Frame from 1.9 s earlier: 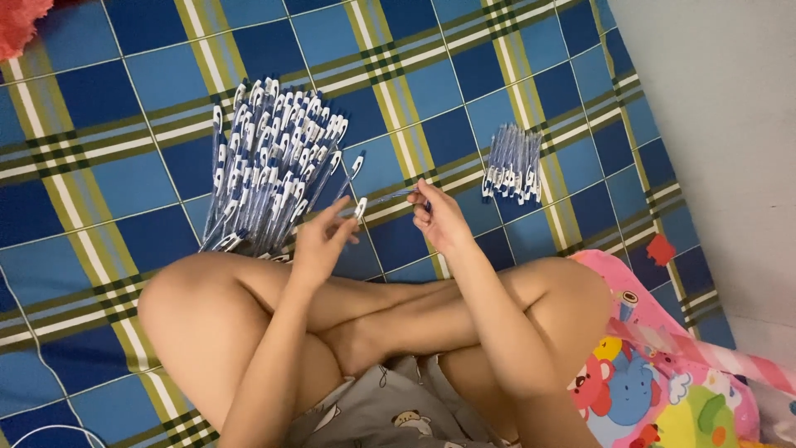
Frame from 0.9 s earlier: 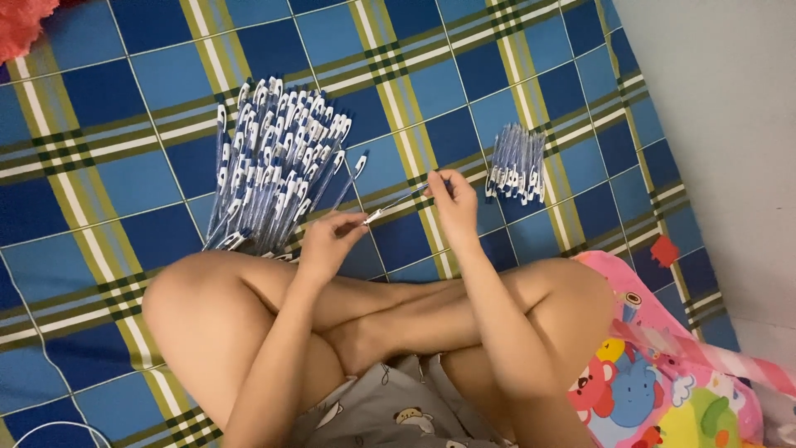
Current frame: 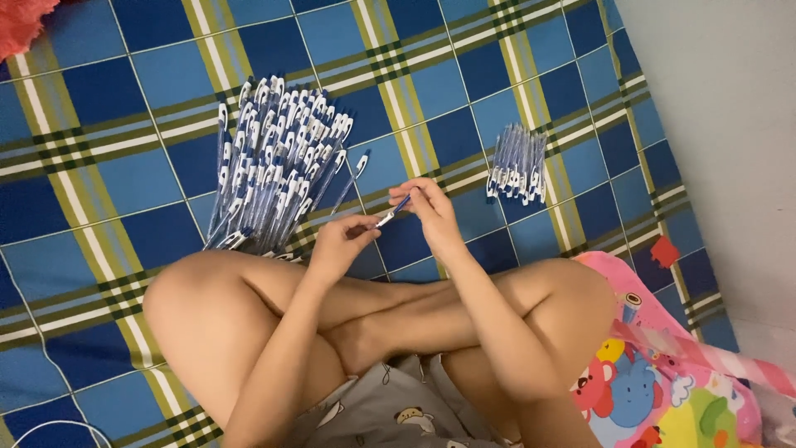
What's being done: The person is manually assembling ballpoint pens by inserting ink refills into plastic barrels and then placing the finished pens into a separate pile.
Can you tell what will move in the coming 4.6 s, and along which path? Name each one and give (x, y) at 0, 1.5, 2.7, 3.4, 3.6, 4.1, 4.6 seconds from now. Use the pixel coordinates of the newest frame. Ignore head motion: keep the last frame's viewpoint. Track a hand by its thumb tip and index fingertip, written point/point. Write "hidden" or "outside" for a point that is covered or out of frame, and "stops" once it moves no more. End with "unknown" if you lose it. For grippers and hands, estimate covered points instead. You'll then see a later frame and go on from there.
clear ballpoint pen with white clip: (379, 224) (500, 172) hidden hidden hidden hidden hidden
clear ballpoint pen with white clip: (352, 180) (356, 210) (380, 232) (354, 211) (347, 214) (353, 213) (354, 217)
left hand: (378, 231)/(379, 219) (353, 228)/(357, 209) (389, 234)/(389, 227) (355, 212)/(361, 211) (348, 218)/(353, 211) (350, 217)/(349, 198) (357, 221)/(356, 208)
right hand: (415, 188)/(402, 187) (485, 184)/(491, 184) (442, 199)/(433, 201) (403, 214)/(399, 213) (413, 208)/(409, 208) (424, 199)/(418, 210) (431, 195)/(427, 211)

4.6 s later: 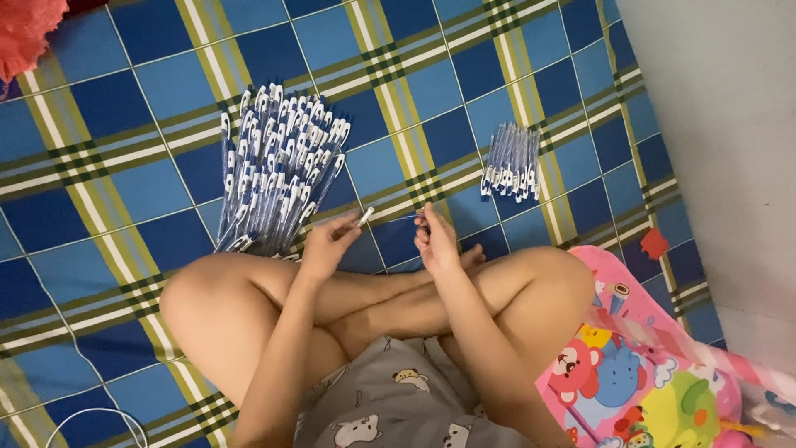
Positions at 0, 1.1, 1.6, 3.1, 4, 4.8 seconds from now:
clear ballpoint pen with white clip: (354, 228) (368, 237) (370, 236) hidden hidden hidden
clear ballpoint pen with white clip: hidden hidden hidden (382, 225) (379, 236) (362, 226)
left hand: (358, 228)/(356, 215) (368, 240)/(372, 229) (369, 242)/(375, 230) (377, 246)/(383, 221) (379, 231)/(385, 228) (372, 230)/(380, 221)
right hand: (427, 200)/(424, 216) (411, 209)/(403, 202) (396, 220)/(392, 226) (411, 203)/(409, 202) (435, 186)/(429, 189) (408, 206)/(407, 206)

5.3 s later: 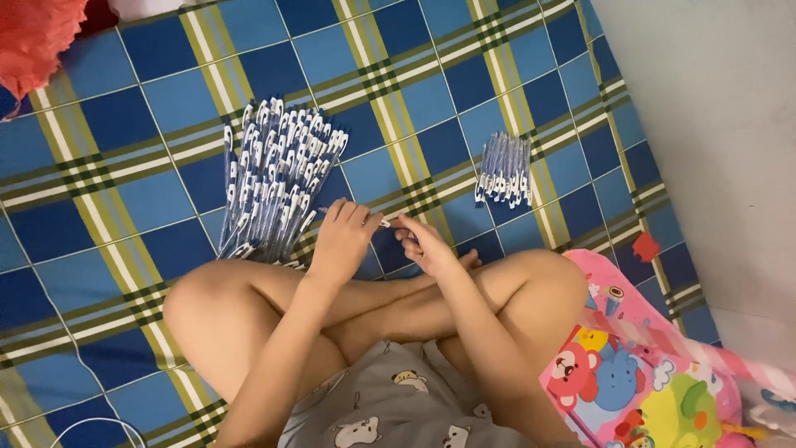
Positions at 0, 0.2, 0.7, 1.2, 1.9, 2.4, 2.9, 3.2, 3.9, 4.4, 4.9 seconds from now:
clear ballpoint pen with white clip: (362, 219) (362, 220) (370, 218) (354, 214) (353, 238) (357, 235) (362, 241) (363, 242) (368, 242) (370, 250) (377, 266)
left hand: (369, 219)/(377, 220) (374, 223)/(377, 226) (375, 219)/(376, 220) (371, 217)/(370, 217) (350, 235)/(353, 227) (363, 237)/(364, 227) (370, 246)/(371, 233) (370, 244)/(372, 235) (369, 244)/(372, 235) (372, 252)/(378, 246) (381, 271)/(390, 266)
right hand: (400, 214)/(392, 222) (396, 217)/(389, 226) (395, 217)/(388, 224) (396, 222)/(387, 221) (419, 203)/(410, 211) (431, 199)/(419, 215) (416, 206)/(408, 219) (417, 219)/(397, 211) (392, 221)/(384, 218) (397, 243)/(394, 244) (390, 268)/(386, 260)

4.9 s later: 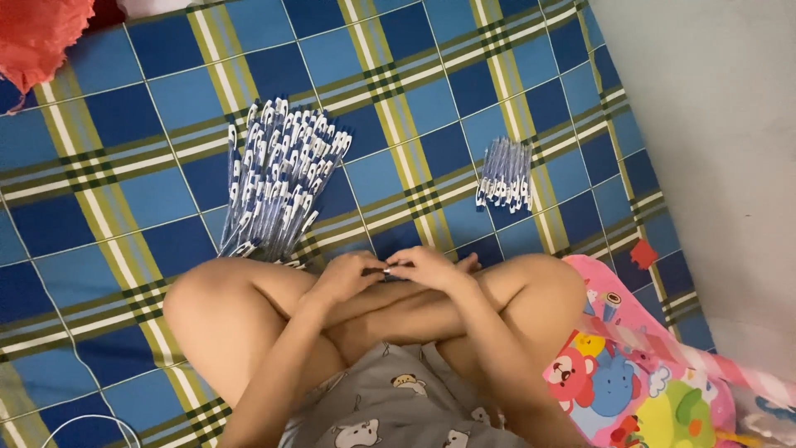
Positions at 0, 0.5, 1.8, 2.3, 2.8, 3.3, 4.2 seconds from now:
clear ballpoint pen with white clip: (378, 269) (526, 195) (505, 174) stops
clear ballpoint pen with white clip: hidden (300, 254) (384, 265) (390, 265) (387, 262) (376, 248) (359, 250)
left hand: (382, 274)/(391, 269) (314, 262)/(316, 262) (389, 255)/(387, 249) (393, 259)/(397, 253) (386, 256)/(396, 248) (382, 251)/(384, 250) (369, 249)/(371, 233)
right hand: (391, 271)/(387, 263) (514, 195)/(521, 198) (391, 256)/(390, 245) (399, 240)/(395, 236) (418, 218)/(408, 220) (396, 232)/(386, 239) (423, 223)/(422, 222)

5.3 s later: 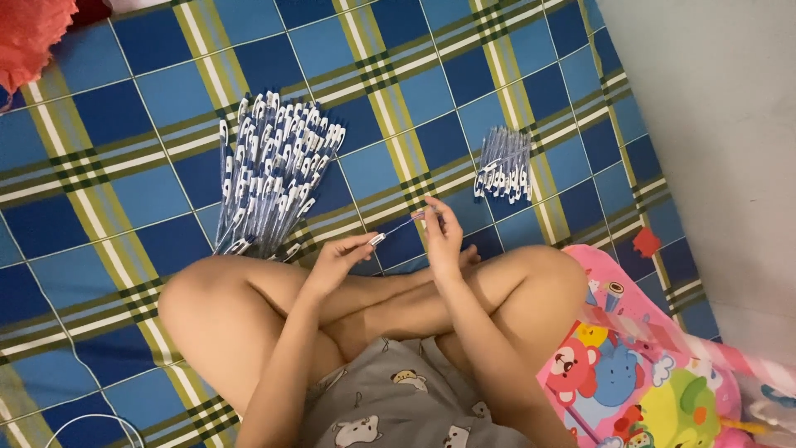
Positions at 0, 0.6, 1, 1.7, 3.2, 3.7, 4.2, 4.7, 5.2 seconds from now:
clear ballpoint pen with white clip: (366, 245) (367, 249) (371, 248) (396, 259) (474, 93) stops
clear ballpoint pen with white clip: hidden hidden hidden hidden (378, 243) (379, 245) (360, 226) (346, 219) (344, 230)
left hand: (374, 245)/(378, 231) (378, 250)/(382, 234) (378, 251)/(381, 236) (377, 270)/(382, 242) (385, 246)/(380, 229) (385, 244)/(389, 241) (367, 228)/(371, 227) (351, 220)/(354, 220) (350, 229)/(350, 222)
right hand: (430, 207)/(426, 196) (413, 217)/(404, 205) (395, 225)/(386, 216) (402, 259)/(397, 266) (384, 221)/(388, 223) (435, 193)/(431, 200) (387, 217)/(382, 227) (394, 218)/(389, 217) (417, 204)/(408, 205)

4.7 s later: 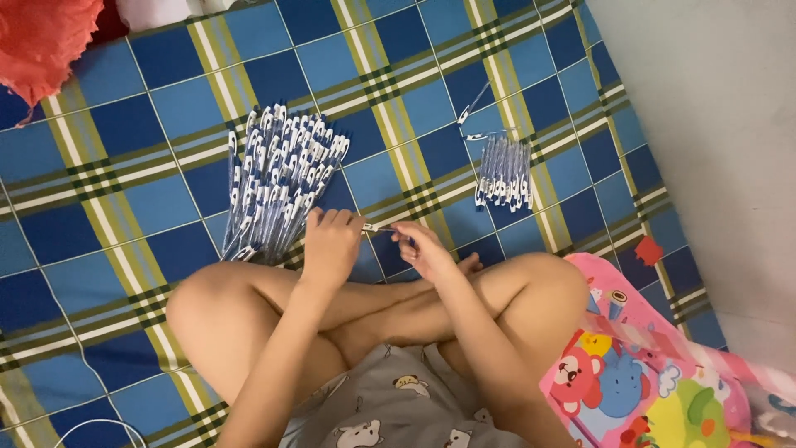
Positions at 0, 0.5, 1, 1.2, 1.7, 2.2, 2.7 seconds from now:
clear ballpoint pen with white clip: (350, 225) (347, 236) (344, 250) (351, 243) (357, 248) (360, 248) (364, 248)
left hand: (354, 226)/(357, 226) (353, 235)/(354, 228) (349, 234)/(349, 225) (359, 242)/(360, 234) (365, 250)/(368, 240) stops
right hand: (396, 224)/(392, 223) (418, 211)/(410, 212) (422, 210)/(413, 218) (425, 207)/(415, 215) (393, 227)/(388, 228) (406, 219)/(404, 219) (385, 236)/(386, 240)

